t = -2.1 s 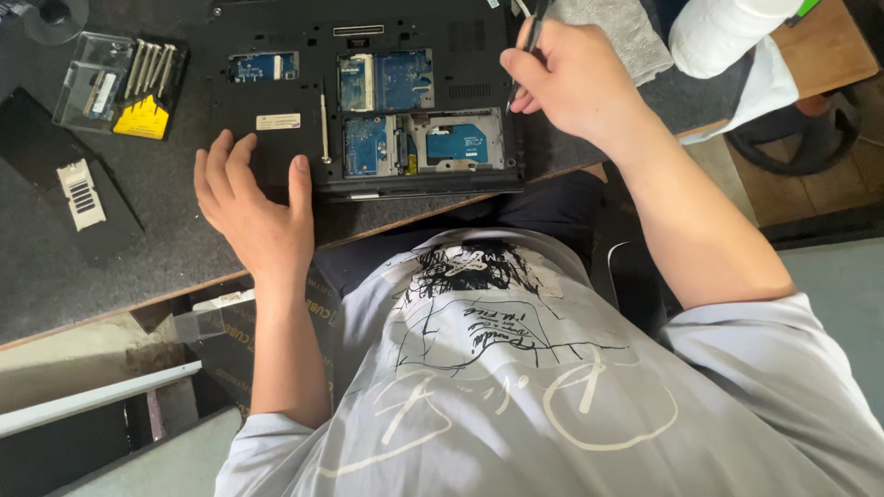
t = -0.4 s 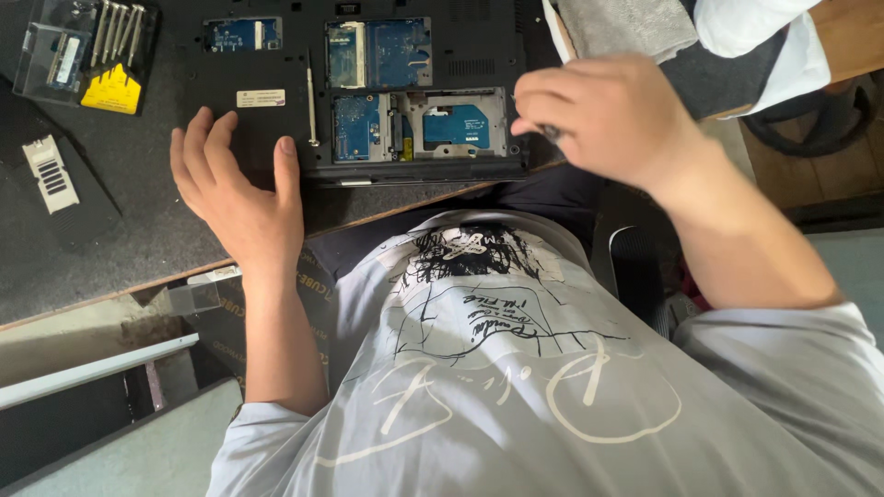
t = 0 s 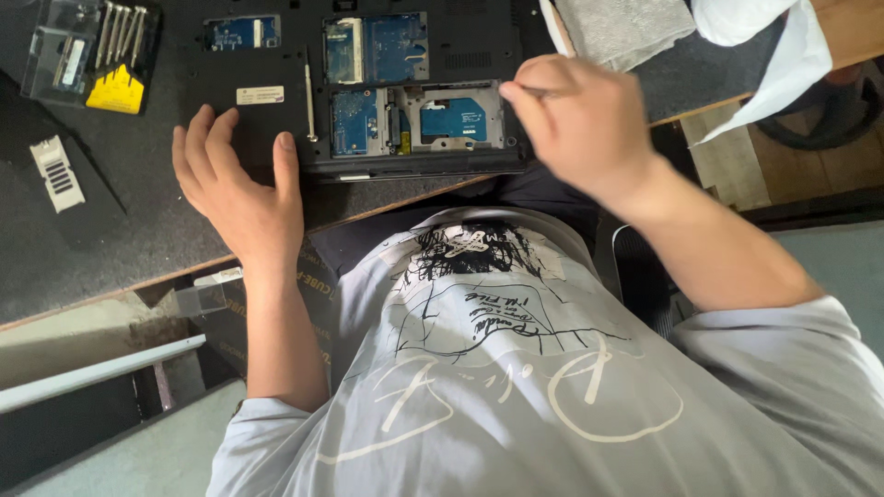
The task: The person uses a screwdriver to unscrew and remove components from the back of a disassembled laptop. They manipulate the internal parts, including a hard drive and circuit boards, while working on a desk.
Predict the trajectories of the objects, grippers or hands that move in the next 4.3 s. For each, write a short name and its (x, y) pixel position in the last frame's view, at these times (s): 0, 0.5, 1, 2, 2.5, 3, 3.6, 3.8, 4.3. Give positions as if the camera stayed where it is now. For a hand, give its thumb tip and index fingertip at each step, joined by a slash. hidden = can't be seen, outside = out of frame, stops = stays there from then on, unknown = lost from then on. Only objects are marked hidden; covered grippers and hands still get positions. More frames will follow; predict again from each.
black metal tweezers: (541, 91) (546, 55) (517, 51) (561, 56) (536, 55) (513, 55) (567, 65) stops
right hand: (512, 88)/(522, 104) (518, 64)/(534, 85) (508, 25)/(524, 68) (538, 59)/(532, 85) (508, 34)/(535, 74) (506, 29)/(525, 70) (539, 73)/(539, 80) stops

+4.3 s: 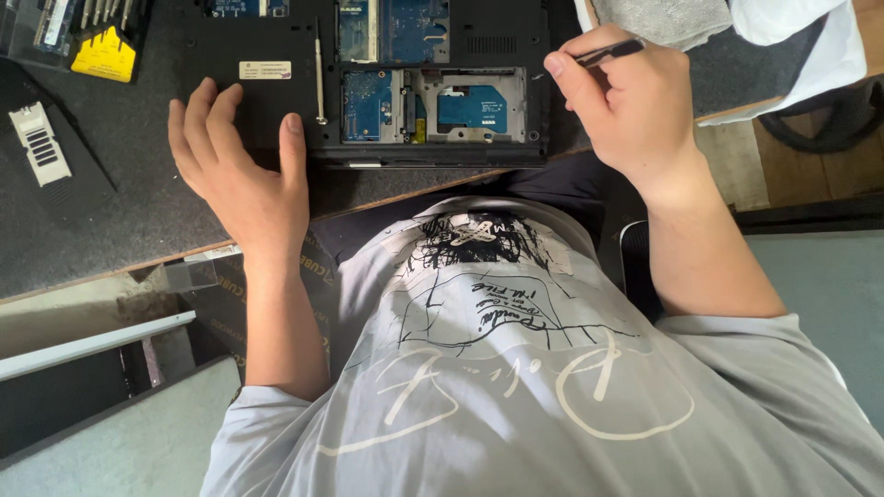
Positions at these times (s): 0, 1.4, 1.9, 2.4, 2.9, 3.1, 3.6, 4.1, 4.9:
black metal tweezers: (591, 58) (593, 26) (602, 33) (610, 34) (608, 40) (598, 35) (612, 38) (626, 33) (602, 56)
right hand: (561, 61)/(567, 74) (572, 25)/(579, 58) (589, 24)/(582, 53) (594, 27)/(584, 56) (585, 39)/(590, 70) (573, 40)/(584, 81) (604, 31)/(575, 72) (610, 29)/(584, 61) (575, 64)/(570, 82)

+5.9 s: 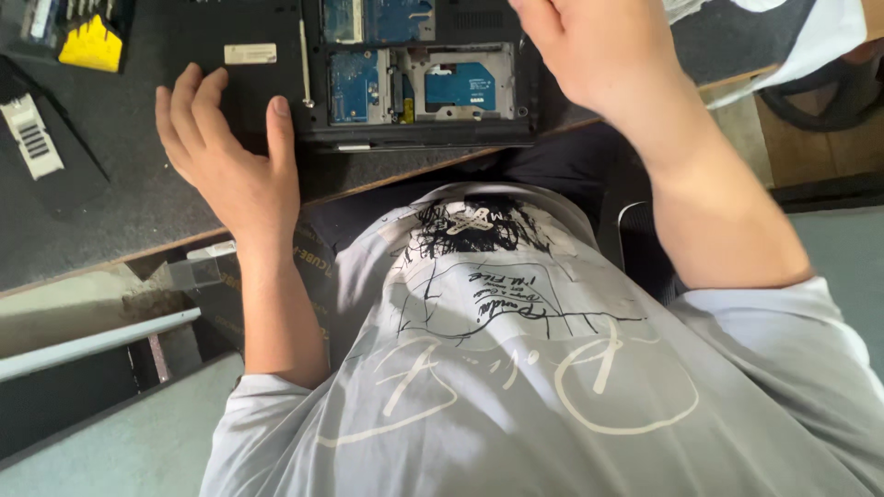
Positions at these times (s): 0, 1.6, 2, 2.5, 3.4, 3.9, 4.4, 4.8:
black metal tweezers: hidden hidden hidden (559, 12) (587, 189) (580, 35) (536, 21) (536, 21)
left hand: (275, 104)/(225, 82) (275, 106)/(224, 83) (277, 109)/(227, 86) (281, 113)/(239, 93) (472, 222)/(474, 234) (417, 211)/(418, 219) (357, 185)/(357, 199) (232, 140)/(265, 161)
right hand: outside/(570, 26) outside/(552, 27) outside/(539, 31) (571, 0)/(557, 57) (561, 195)/(540, 196) (569, 34)/(569, 14) (553, 68)/outside (369, 79)/(380, 36)

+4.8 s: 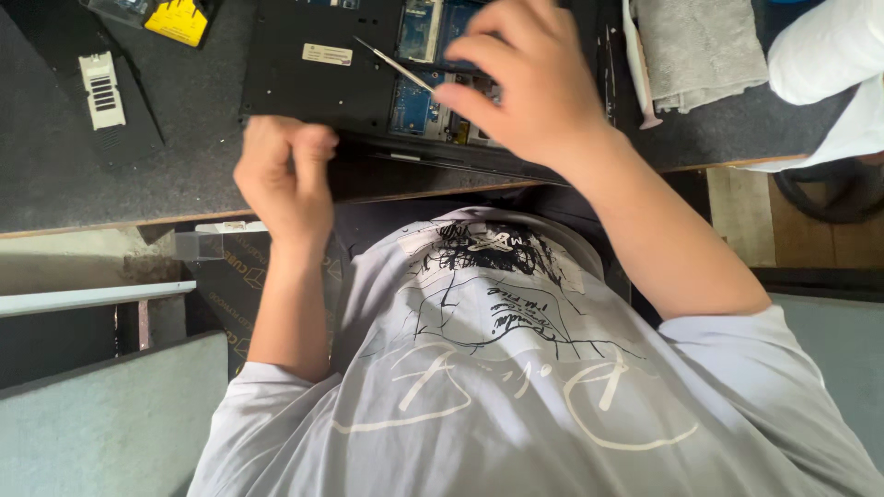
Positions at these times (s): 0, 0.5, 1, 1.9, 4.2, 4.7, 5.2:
silver precision screwdriver: (398, 66) (383, 64) (452, 7) (459, 67) (460, 82) (450, 88) (450, 90)
left hand: (308, 131)/(330, 155) (308, 98)/(297, 91) (322, 102)/(282, 75) (329, 107)/(293, 86) stops
right hand: (439, 99)/(457, 63) (418, 72)/(430, 69) outside (464, 14)/(450, 13) (466, 37)/(469, 32) (431, 56)/(467, 61) (450, 72)/(503, 62)

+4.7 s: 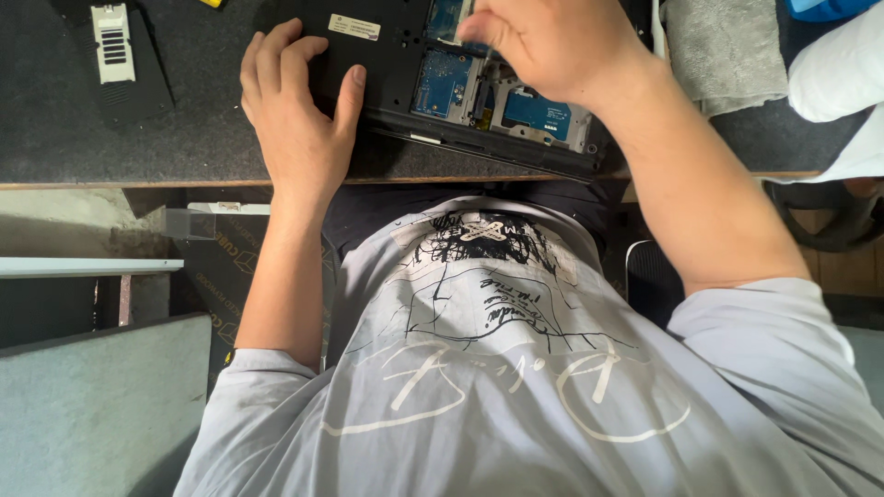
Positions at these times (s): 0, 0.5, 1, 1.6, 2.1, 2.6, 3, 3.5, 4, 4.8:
right hand: (462, 32)/(498, 41) (478, 52)/(532, 47) (479, 61)/(513, 59) (478, 63)/(518, 69) (475, 68)/(525, 60) (484, 62)/(504, 68) (470, 62)/(510, 63) (466, 63)/(516, 61) (479, 59)/(510, 62) (498, 54)/(500, 68)

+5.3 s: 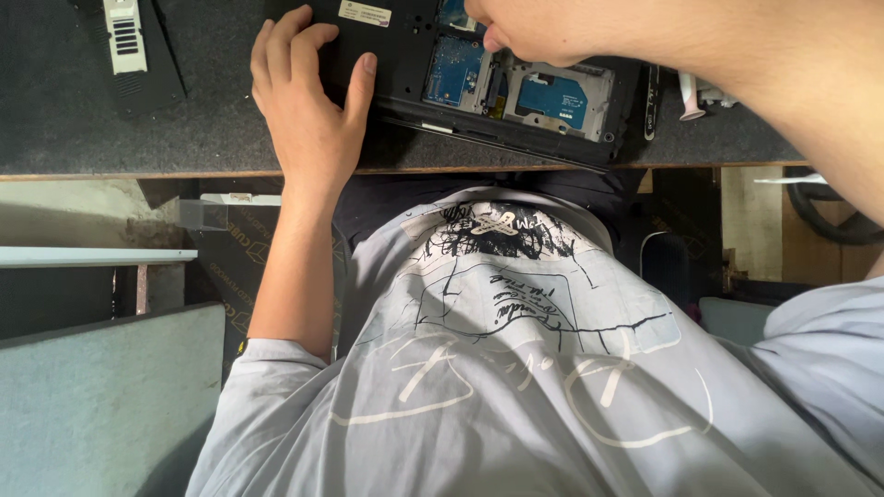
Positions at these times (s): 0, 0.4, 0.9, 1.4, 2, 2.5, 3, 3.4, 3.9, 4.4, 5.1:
silver precision screwdriver: hidden hidden hidden hidden (508, 22) (516, 23) (527, 25) (539, 22) (537, 35) (524, 23) (544, 35)
right hand: (493, 56)/(517, 57) (482, 48)/(523, 54) (479, 43)/(517, 48) (485, 46)/(514, 51) (504, 40)/(503, 32) (513, 44)/(497, 34) (524, 49)/(504, 32) (521, 38)/(519, 28) (530, 38)/(534, 32) (539, 19)/(552, 31) (538, 37)/(539, 28)

